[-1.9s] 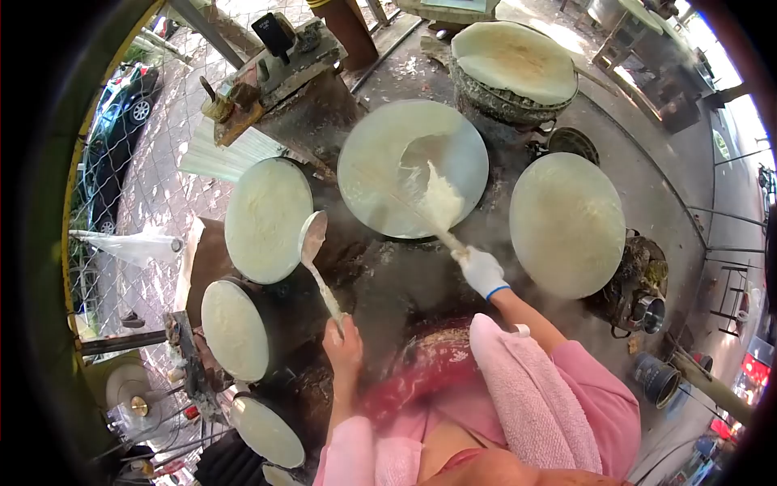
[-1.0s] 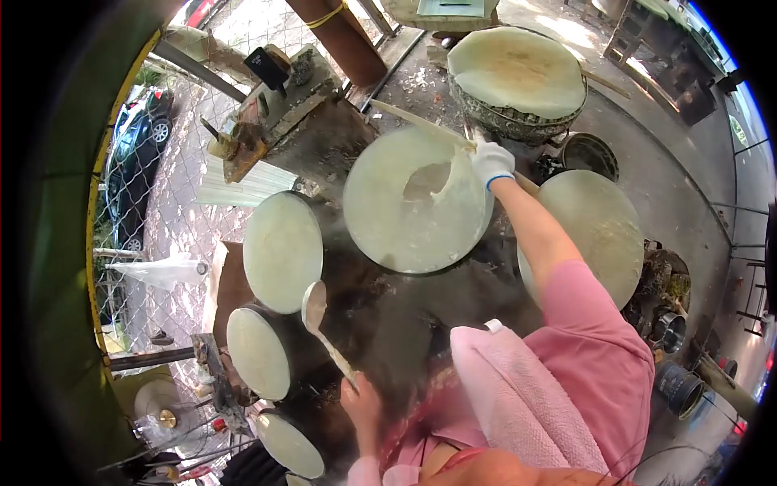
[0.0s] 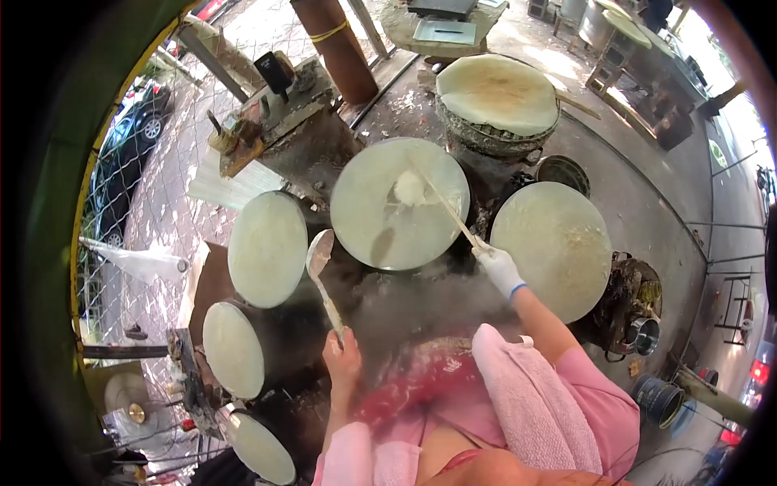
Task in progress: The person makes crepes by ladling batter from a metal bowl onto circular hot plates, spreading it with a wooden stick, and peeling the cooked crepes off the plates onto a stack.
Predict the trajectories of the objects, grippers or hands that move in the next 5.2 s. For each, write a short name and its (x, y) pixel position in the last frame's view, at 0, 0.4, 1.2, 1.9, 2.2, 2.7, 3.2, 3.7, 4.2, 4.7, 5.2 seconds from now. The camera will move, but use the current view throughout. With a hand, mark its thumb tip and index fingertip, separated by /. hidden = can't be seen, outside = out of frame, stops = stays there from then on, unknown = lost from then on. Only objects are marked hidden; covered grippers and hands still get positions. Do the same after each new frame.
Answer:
metal ladle: (323, 286) (336, 247) (377, 263) (252, 283) (245, 285) (212, 338) (265, 469) outside outside outside outside
long wooden spreading stick: (449, 210) (441, 233) (406, 279) (284, 265) (277, 273) (278, 287) (284, 378) (253, 402) (234, 423) (153, 373) outside
large thin crepe: (233, 350) (233, 350) (233, 350) (233, 350) (233, 350) (233, 350) (233, 350) (233, 350) (230, 358) (196, 341) (204, 451)
left hand: (347, 328)/(348, 336) (352, 280)/(356, 287) (388, 262)/(390, 267) (260, 281)/(263, 284) (252, 282)/(254, 284) (222, 353)/(226, 348) (276, 475)/(278, 467) outside outside outside outside
right hand: (475, 251)/(474, 240) (472, 265)/(473, 254) (426, 313)/(422, 307) (319, 290)/(321, 271) (311, 296)/(315, 286) (311, 280)/(309, 267) (314, 361)/(304, 352) (279, 410)/(276, 395) (243, 409)/(227, 403) (171, 350)/(167, 348) (202, 482)/(203, 481)

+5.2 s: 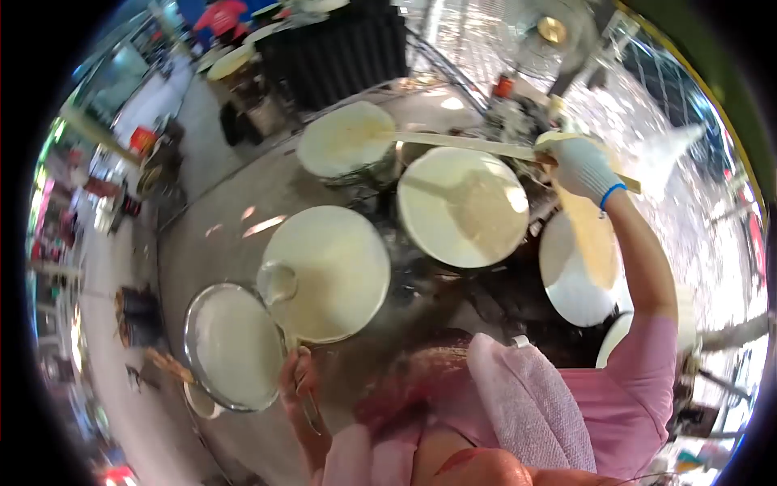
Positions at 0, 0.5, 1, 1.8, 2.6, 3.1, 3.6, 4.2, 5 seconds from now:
metal ladle: (288, 328) (249, 364) (250, 356) (240, 339) (260, 397) (164, 407) (311, 389) (629, 276) (598, 200)
long wooden spreading stick: (498, 148) (357, 41) (394, 113) (321, 271) (311, 412) (342, 365) (463, 359) (630, 315) (604, 283)
large thin crepe: (589, 237) (319, 121) (345, 138) stops
left hand: (286, 354)/(298, 351) (256, 385)/(266, 380) (255, 376)/(263, 370) (249, 358)/(249, 358) (262, 410)/(270, 407) (164, 410)/(172, 408) (295, 406)/(310, 418) (624, 282)/(618, 297) (593, 228)/(588, 226)
right hand: (549, 162)/(541, 156) (347, 62)/(350, 54) (382, 138)/(386, 133) (343, 337)/(350, 320) (360, 448)/(355, 433) (382, 425)/(385, 407) (463, 424)/(480, 406) (605, 363)/(615, 358) (588, 308)/(584, 313)

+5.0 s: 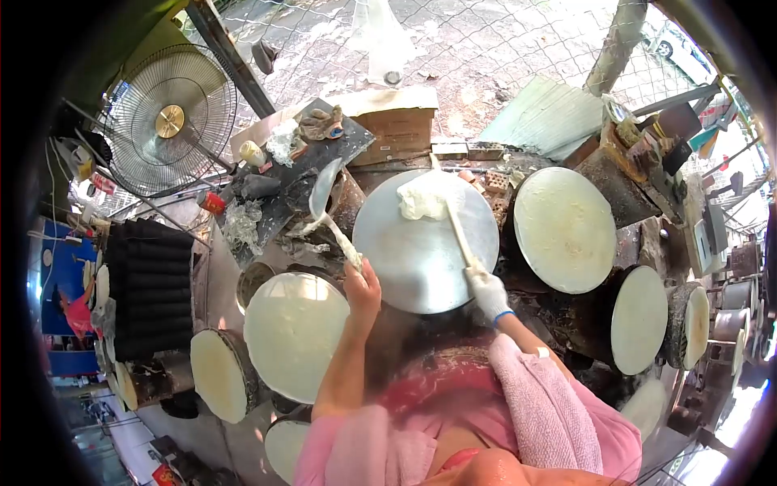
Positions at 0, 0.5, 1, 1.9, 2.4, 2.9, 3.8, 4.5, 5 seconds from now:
metal ladle: (336, 228) (361, 282) (367, 313) (359, 333) (372, 299) (386, 327) (358, 368) (392, 346) (410, 341)
long wooden spreading stick: (456, 226) (422, 224) (440, 212) (421, 223) (429, 246) (429, 267) (452, 256) (470, 228) (502, 226)
left hand: (366, 259)/(361, 260) (380, 318)/(379, 328) (396, 343)/(396, 351) (389, 353)/(391, 361) (387, 333)/(380, 339) (400, 360)/(395, 362) (386, 396)/(389, 403) (419, 378)/(423, 383) (436, 371)/(438, 377)
right hand: (469, 273)/(473, 271) (459, 264)/(458, 267) (491, 229)/(487, 227) (479, 215)/(481, 220) (484, 232)/(478, 235) (455, 313)/(447, 321) (479, 302)/(481, 308) (511, 266)/(517, 244) (515, 284)/(514, 271)

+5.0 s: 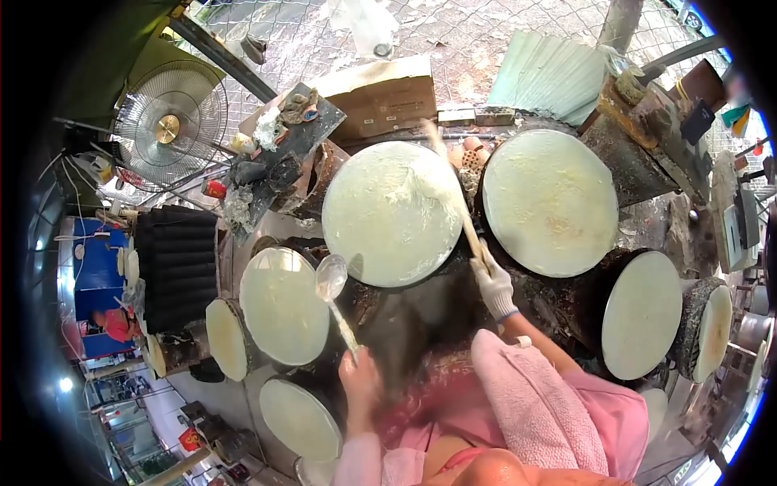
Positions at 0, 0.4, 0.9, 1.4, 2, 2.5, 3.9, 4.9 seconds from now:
metal ladle: (339, 313) (360, 209) (361, 238) (319, 239) (485, 224) (515, 222) (638, 235) (593, 197)
long wooden spreading stick: (458, 198) (448, 219) (421, 245) (418, 236) (628, 284) (604, 149) (757, 309) (640, 230)
large thin crepe: (550, 202) (550, 202) (550, 202) (550, 202) (550, 202) (550, 202) (766, 316) (714, 332)
left hand: (361, 346)/(366, 351) (370, 229)/(372, 239) (370, 249)/(371, 257) (312, 270)/(326, 279) (443, 247)/(470, 258) (480, 266)/(517, 271) (622, 247)/(630, 259) (584, 222)/(578, 211)
right hand: (469, 262)/(473, 247) (478, 260)/(475, 252) (439, 296)/(440, 285) (429, 299)/(435, 288) (620, 348)/(634, 336) (620, 208)/(632, 178) (763, 344)/(765, 331) (629, 294)/(640, 284)

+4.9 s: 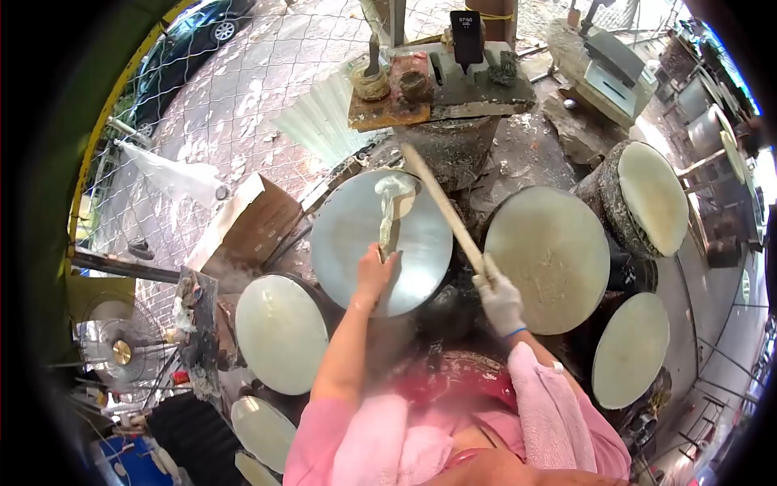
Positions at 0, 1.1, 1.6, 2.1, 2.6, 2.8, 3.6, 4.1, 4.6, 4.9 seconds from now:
metal ladle: (387, 222) (273, 287) (297, 317) (299, 332) (311, 287) (335, 326) (284, 351) (299, 355) (325, 338) (338, 323)
long wooden spreading stick: (448, 213) (375, 231) (369, 238) (366, 208) (361, 242) (390, 283) (384, 288) (385, 294) (414, 257) (398, 191)
left hand: (393, 251)/(382, 247) (293, 327)/(297, 334) (320, 350)/(323, 356) (323, 360)/(326, 366) (318, 317)/(314, 319) (338, 362)/(333, 363) (298, 385)/(302, 388) (324, 388)/(327, 393) (352, 380)/(353, 381) (364, 370)/(362, 374)
right hand: (479, 279)/(489, 257) (404, 278)/(407, 271) (424, 254)/(422, 243) (421, 220)/(419, 214) (418, 241)/(413, 238) (448, 283)/(442, 277) (383, 322)/(386, 331) (414, 327)/(425, 327) (458, 298)/(466, 278) (425, 203)/(435, 183)

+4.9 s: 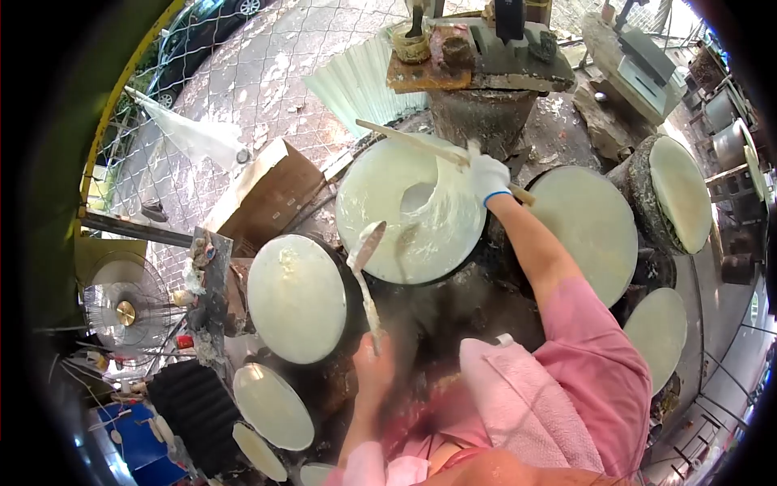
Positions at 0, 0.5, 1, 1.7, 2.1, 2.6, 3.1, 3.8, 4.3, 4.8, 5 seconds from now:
metal ladle: (363, 282) (389, 263) (381, 243) (371, 261) (352, 273) (600, 367) (630, 338) (618, 290) (638, 292) (605, 258) (577, 258)
long wooden spreading stick: (435, 152) (457, 217) (467, 232) (407, 291) (446, 298) (576, 427) (612, 390) (656, 306) (709, 317) (760, 295) hidden
large thin crepe: (656, 338) (656, 338) (656, 338) (656, 338) (656, 338) (656, 338) (656, 338) (650, 351) (664, 365) (708, 377) (730, 311)
left hand: (386, 336)/(384, 340) (407, 307)/(406, 312) (397, 277)/(397, 284) (379, 268)/(381, 274) (336, 301)/(350, 301) (563, 378)/(573, 396) (603, 346)/(607, 364) (597, 297)/(598, 317) (623, 301)/(625, 318) (581, 269)/(591, 284) (544, 282)/(559, 292)
right hand: (463, 166)/(473, 148) (496, 272)/(491, 262) (498, 265)/(493, 256) (418, 324)/(419, 311) (463, 350)/(473, 332) (541, 469)/(556, 465) (581, 436)/(592, 431) (643, 340)/(662, 333) (669, 369)/(679, 363) (745, 355)/(747, 346) unknown

